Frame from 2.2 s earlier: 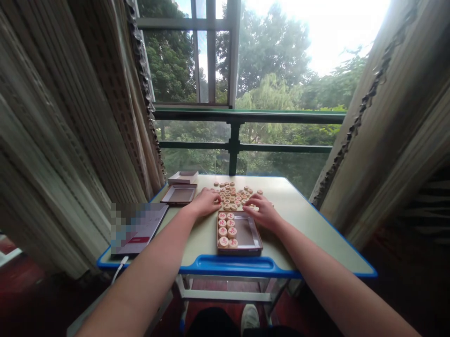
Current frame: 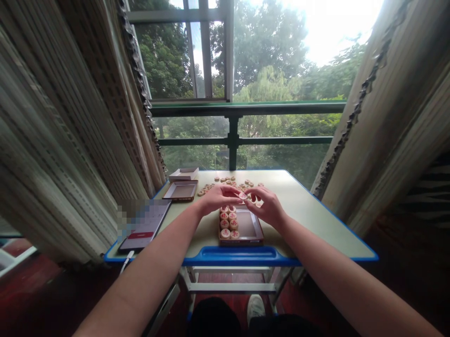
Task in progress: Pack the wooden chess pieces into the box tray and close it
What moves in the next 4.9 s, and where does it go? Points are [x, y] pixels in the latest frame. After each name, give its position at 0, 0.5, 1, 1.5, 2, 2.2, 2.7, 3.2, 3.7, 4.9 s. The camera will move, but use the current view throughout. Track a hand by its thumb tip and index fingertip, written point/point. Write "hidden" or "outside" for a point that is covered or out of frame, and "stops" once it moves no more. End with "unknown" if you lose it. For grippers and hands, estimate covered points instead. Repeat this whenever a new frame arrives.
round wooden chess piece with red character: [243, 196] [242, 198] [243, 198] [242, 197] [243, 205] [244, 205] [236, 223] [233, 227] [232, 233] [234, 234]
left hand: [242, 201]/[242, 196] [241, 203]/[242, 197] [241, 205]/[241, 197] [242, 203]/[242, 196] [242, 210]/[243, 204] [244, 211]/[243, 204] [238, 227]/[237, 220] [232, 233]/[232, 227] [232, 236]/[233, 231] [229, 233]/[232, 232]
right hand: [245, 201]/[244, 196] [244, 202]/[245, 198] [246, 203]/[246, 199] [244, 201]/[244, 198] [247, 208]/[245, 203] [248, 211]/[247, 204] [238, 225]/[238, 217] [235, 232]/[235, 226] [233, 238]/[235, 231] [238, 229]/[238, 231]

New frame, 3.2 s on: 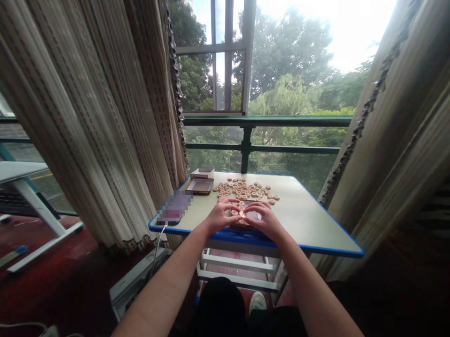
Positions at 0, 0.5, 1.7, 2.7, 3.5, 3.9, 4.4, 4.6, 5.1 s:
left hand: [241, 218]/[241, 214] [241, 221]/[242, 217] [239, 218]/[241, 218] [228, 207]/[232, 203] [228, 204]/[231, 200] [245, 184]/[248, 183] [238, 182]/[241, 182] [243, 184]/[244, 186] [245, 194]/[250, 197]
right hand: [244, 217]/[244, 213] [242, 221]/[243, 218] [246, 216]/[246, 218] [262, 212]/[254, 208] [261, 210]/[255, 209] [261, 208]/[256, 207] [263, 195]/[258, 194] [269, 190]/[267, 191] [268, 199]/[266, 200]

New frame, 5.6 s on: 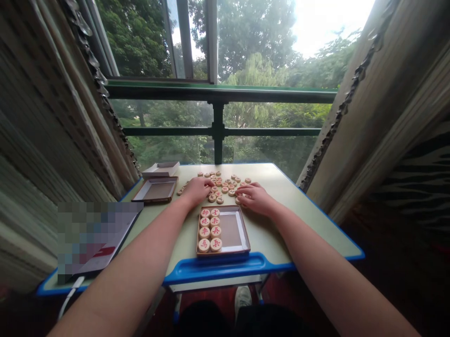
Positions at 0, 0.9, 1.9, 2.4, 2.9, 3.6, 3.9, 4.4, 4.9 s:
left hand: [209, 187]/[214, 187] [188, 193]/[192, 188] [205, 193]/[203, 194] [202, 193]/[205, 192] [210, 186]/[202, 182] [202, 183]/[207, 182] [201, 190]/[212, 188] [191, 186]/[200, 178] [191, 188]/[200, 180]
right hand: [238, 196]/[234, 196] [236, 199]/[232, 202] [240, 198]/[237, 199] [242, 199]/[240, 201] [244, 187]/[243, 187] [247, 202]/[240, 192] [244, 199]/[233, 196] [241, 197]/[233, 200] [240, 195]/[232, 198]

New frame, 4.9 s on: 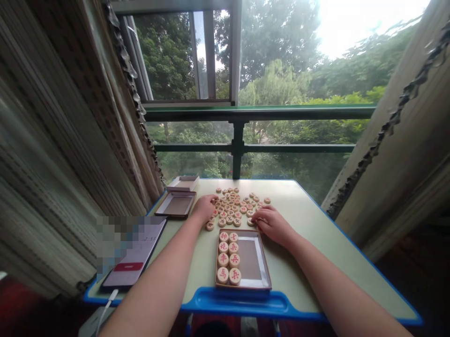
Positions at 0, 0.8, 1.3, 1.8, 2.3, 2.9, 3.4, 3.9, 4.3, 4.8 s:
round wooden chess piece with black character: hidden hidden hidden hidden hidden hidden [217, 208] [248, 212] [250, 219] [252, 241]
left hand: [210, 204]/[219, 197] [217, 203]/[220, 203] [214, 203]/[222, 204] [209, 204]/[214, 197] [214, 200]/[214, 198] [216, 204]/[214, 203] [220, 209]/[217, 206] [251, 217]/[246, 211] [251, 220]/[249, 215] [249, 231]/[250, 230]
right hand: [259, 218]/[251, 221] [260, 219]/[252, 222] [260, 220]/[253, 221] [260, 220]/[253, 222] [260, 220]/[253, 222] [263, 221]/[256, 224] [261, 220]/[254, 223] [251, 221]/[248, 212] [252, 227]/[251, 220] [253, 247]/[253, 238]

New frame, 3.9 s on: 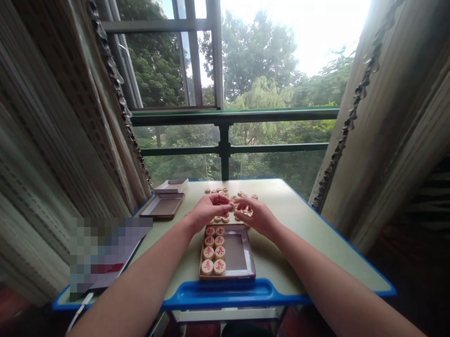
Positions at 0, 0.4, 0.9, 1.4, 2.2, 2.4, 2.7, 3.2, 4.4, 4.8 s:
round wooden chess piece with black character: [232, 204] [235, 211] [237, 233] [237, 235] [239, 235] stops
left hand: [234, 207]/[230, 204] [235, 210]/[233, 208] [234, 222]/[235, 222] [232, 228]/[234, 233] [234, 231]/[239, 234] [235, 230]/[239, 233] [237, 229]/[239, 232] [236, 228]/[238, 230] [225, 205]/[227, 208] [210, 196]/[216, 197]
right hand: [236, 213]/[233, 205] [236, 218]/[235, 212] [238, 238]/[239, 230] [238, 238]/[239, 233] [241, 237]/[241, 233] [241, 235]/[240, 232] [242, 236]/[240, 232] [240, 236]/[240, 232] [238, 219]/[236, 211] [238, 207]/[237, 200]

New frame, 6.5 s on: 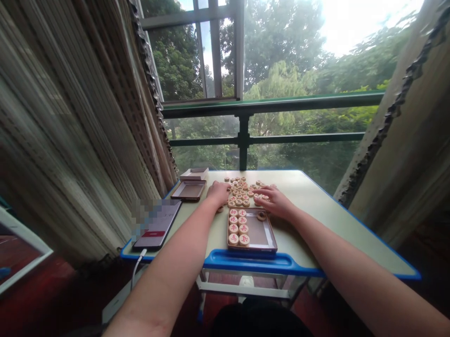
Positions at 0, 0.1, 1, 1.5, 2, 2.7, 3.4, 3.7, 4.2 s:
round wooden chess piece with black character: hidden hidden [242, 190] [251, 194] [253, 192] [256, 193] [259, 209] [262, 211] [261, 214]
left hand: [229, 191]/[231, 187] [228, 191]/[231, 188] [247, 194]/[245, 187] [254, 198]/[252, 191] [253, 198]/[253, 187] [257, 198]/[256, 193] [258, 211]/[259, 206] [260, 214]/[260, 210] [261, 215]/[261, 211]
right hand: [254, 198]/[251, 192] [254, 198]/[252, 192] [256, 198]/[252, 191] [255, 197]/[252, 193] [255, 195]/[253, 192] [257, 196]/[255, 192] [262, 213]/[261, 209] [263, 216]/[262, 211] [263, 217]/[262, 212]

